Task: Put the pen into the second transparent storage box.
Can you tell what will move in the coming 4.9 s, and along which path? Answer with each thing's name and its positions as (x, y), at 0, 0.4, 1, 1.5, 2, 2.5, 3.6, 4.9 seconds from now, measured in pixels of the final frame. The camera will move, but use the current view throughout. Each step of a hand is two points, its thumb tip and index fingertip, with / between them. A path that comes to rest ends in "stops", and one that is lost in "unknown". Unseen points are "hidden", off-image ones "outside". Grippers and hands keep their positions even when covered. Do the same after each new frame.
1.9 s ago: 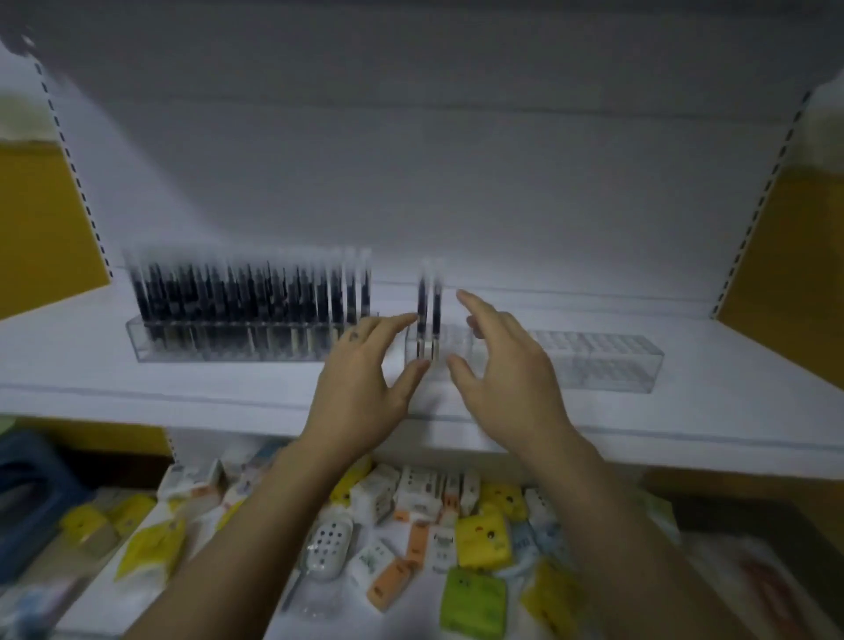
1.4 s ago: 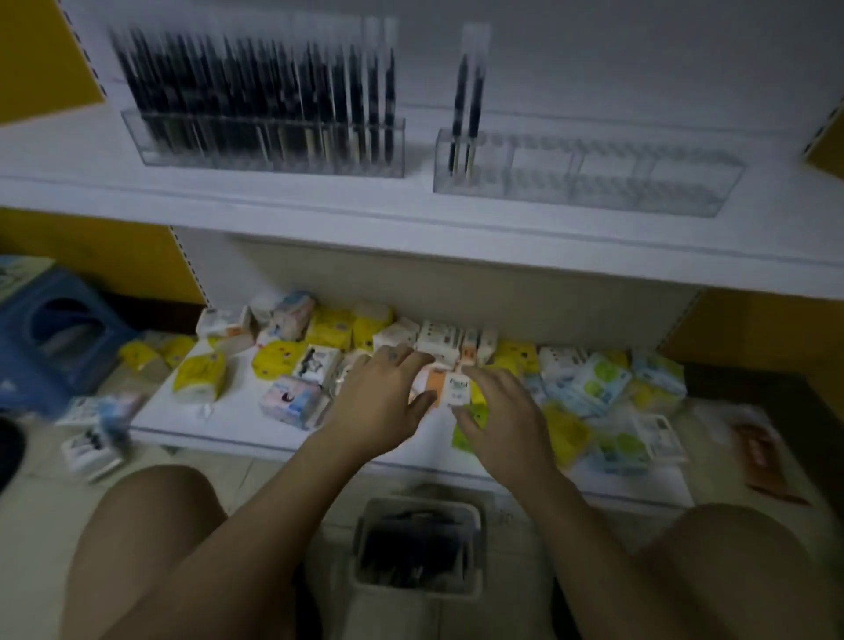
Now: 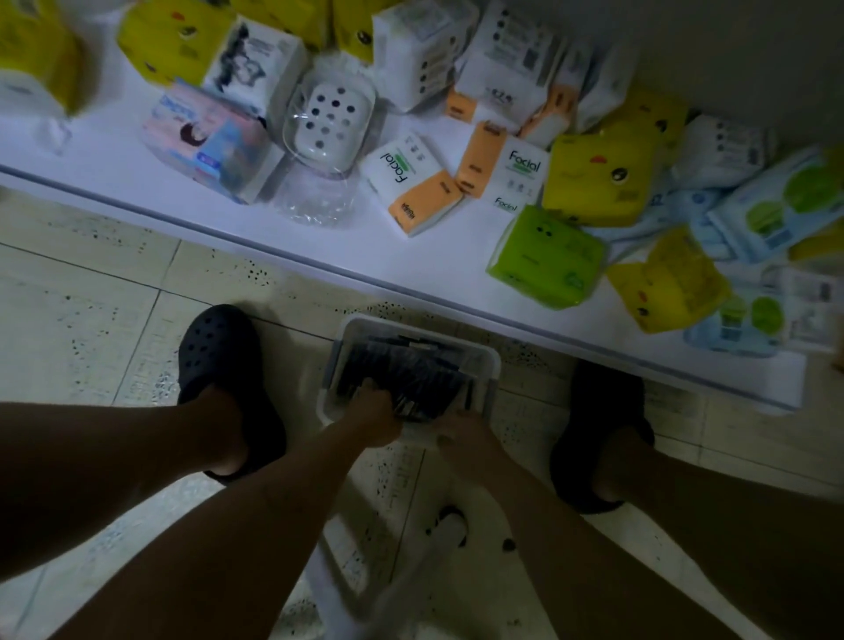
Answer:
black pen with clear cap: hidden hidden (385, 320) (534, 73) hidden hidden hidden hidden
black pen with clear cap: hidden hidden (470, 348) (578, 222) hidden hidden hidden hidden
left hand: (397, 421)/(391, 398) (374, 409)/(378, 397) (386, 369)/(389, 359) unknown
right hand: (444, 433)/(431, 423) (429, 432)/(424, 440) (484, 389)/(487, 389) unknown

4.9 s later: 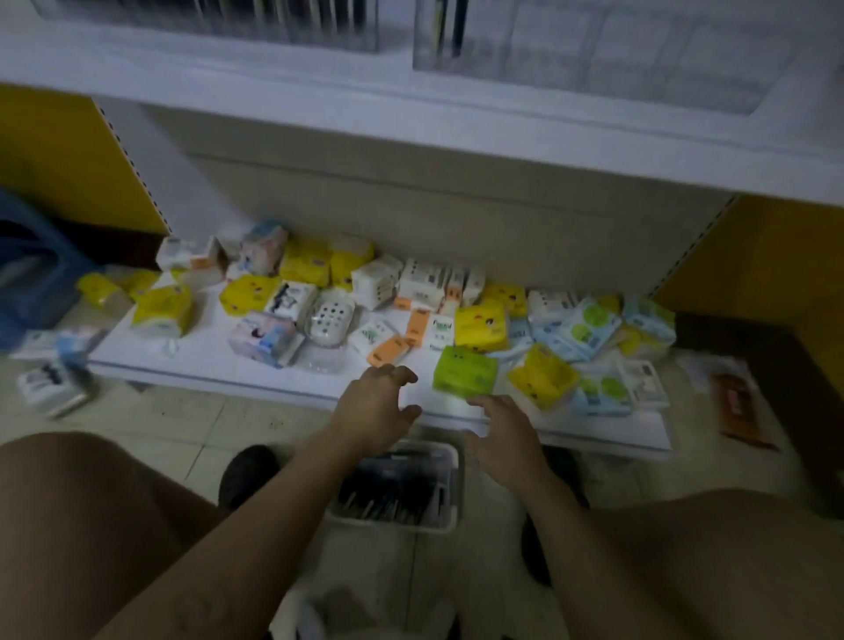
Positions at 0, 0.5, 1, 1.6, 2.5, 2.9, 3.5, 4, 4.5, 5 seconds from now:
black pen with clear cap: hidden hidden hidden hidden (381, 400) (385, 287) (457, 83) outside outside outside
black pen with clear cap: hidden hidden hidden hidden (430, 402) (471, 324) (543, 9) outside outside outside
left hand: (421, 404)/(415, 372) (382, 489)/(372, 489) (380, 500)/(367, 504) (375, 510)/(366, 516) (364, 412)/(374, 407) (380, 280)/(392, 301) outside outside outside outside
right hand: (460, 428)/(465, 398) (438, 498)/(440, 497) (420, 517)/(423, 505) (410, 523)/(420, 519) (446, 403)/(442, 413) (489, 334)/(472, 353) (553, 2)/outside outside outside outside

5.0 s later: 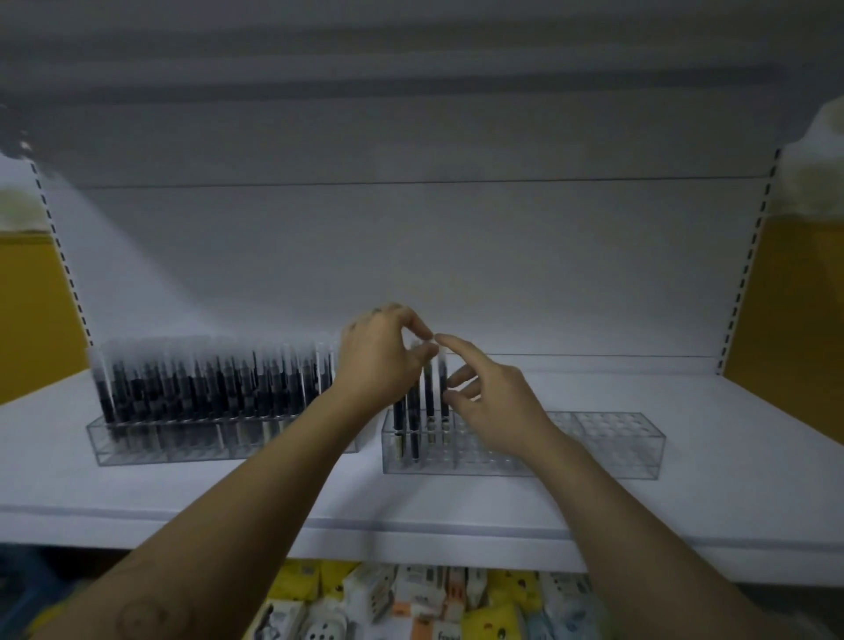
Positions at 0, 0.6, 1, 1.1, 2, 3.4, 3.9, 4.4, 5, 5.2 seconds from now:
black pen with clear cap: hidden hidden hidden hidden hidden hidden outside outside (460, 549) (441, 470)
black pen with clear cap: hidden hidden hidden hidden hidden hidden outside outside (480, 542) (479, 476)
left hand: (440, 341)/(433, 335) (409, 467)/(407, 438) outside outside outside outside outside outside (473, 534)/(453, 489) (459, 461)/(457, 422)
right hand: (443, 387)/(436, 331) (447, 484)/(443, 435) outside outside outside outside outside outside (469, 547)/(483, 494) (469, 472)/(482, 423)

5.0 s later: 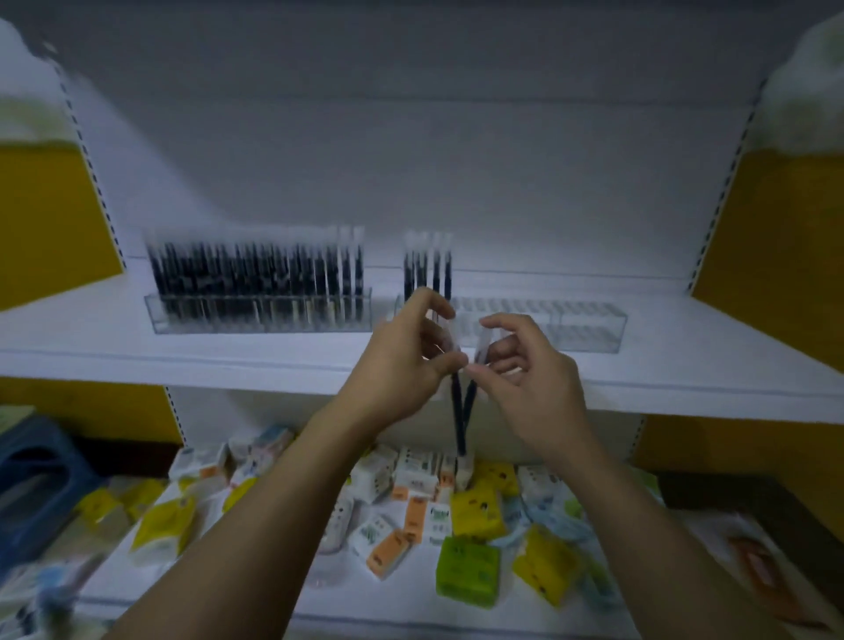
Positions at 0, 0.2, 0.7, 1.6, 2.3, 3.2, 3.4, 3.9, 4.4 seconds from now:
black pen with clear cap: (456, 393) (445, 332) (441, 262) (437, 277) (435, 294) stops
black pen with clear cap: (472, 391) (474, 342) (466, 264) (446, 279) (448, 289) stops
left hand: (469, 351)/(456, 316) (461, 300)/(461, 266) (456, 212)/(451, 194) (451, 231)/(445, 213) (437, 245)/(430, 219) (407, 620)/(395, 575) outside outside outside
right hand: (466, 361)/(478, 320) (468, 311)/(480, 271) (466, 219)/(481, 188) (461, 260)/(448, 210) (459, 283)/(466, 220) (421, 637)/(428, 579) outside outside outside

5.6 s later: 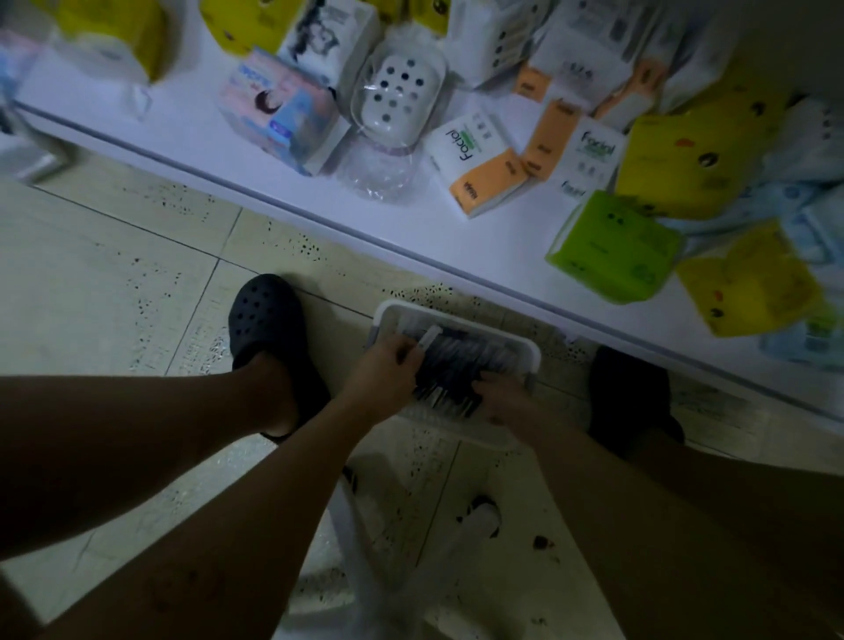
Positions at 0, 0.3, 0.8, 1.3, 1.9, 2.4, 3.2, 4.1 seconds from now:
black pen with clear cap: (423, 344) (428, 358) (452, 338) (795, 382) hidden hidden hidden hidden
black pen with clear cap: hidden hidden (498, 360) outside hidden hidden hidden hidden
left hand: (417, 344)/(423, 355) (422, 361)/(426, 374) (462, 338)/(456, 344) unknown
right hand: (472, 379)/(482, 373) (477, 388)/(466, 395) (487, 362)/(483, 361) unknown

